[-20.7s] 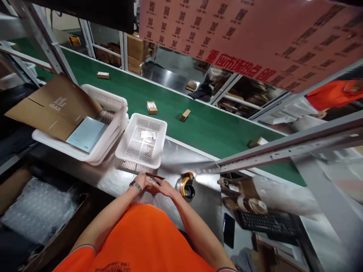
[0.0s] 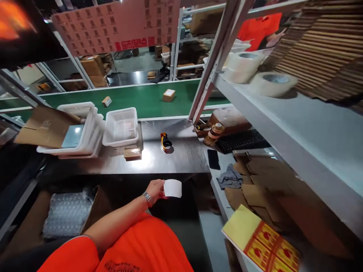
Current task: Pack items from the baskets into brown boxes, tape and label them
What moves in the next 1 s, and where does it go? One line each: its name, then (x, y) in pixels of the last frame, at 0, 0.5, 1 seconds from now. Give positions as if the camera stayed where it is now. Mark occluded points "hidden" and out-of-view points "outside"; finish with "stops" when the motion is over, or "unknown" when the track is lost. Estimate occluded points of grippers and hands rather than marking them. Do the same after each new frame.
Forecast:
white shipping label: (172, 188) (147, 159) (132, 157)

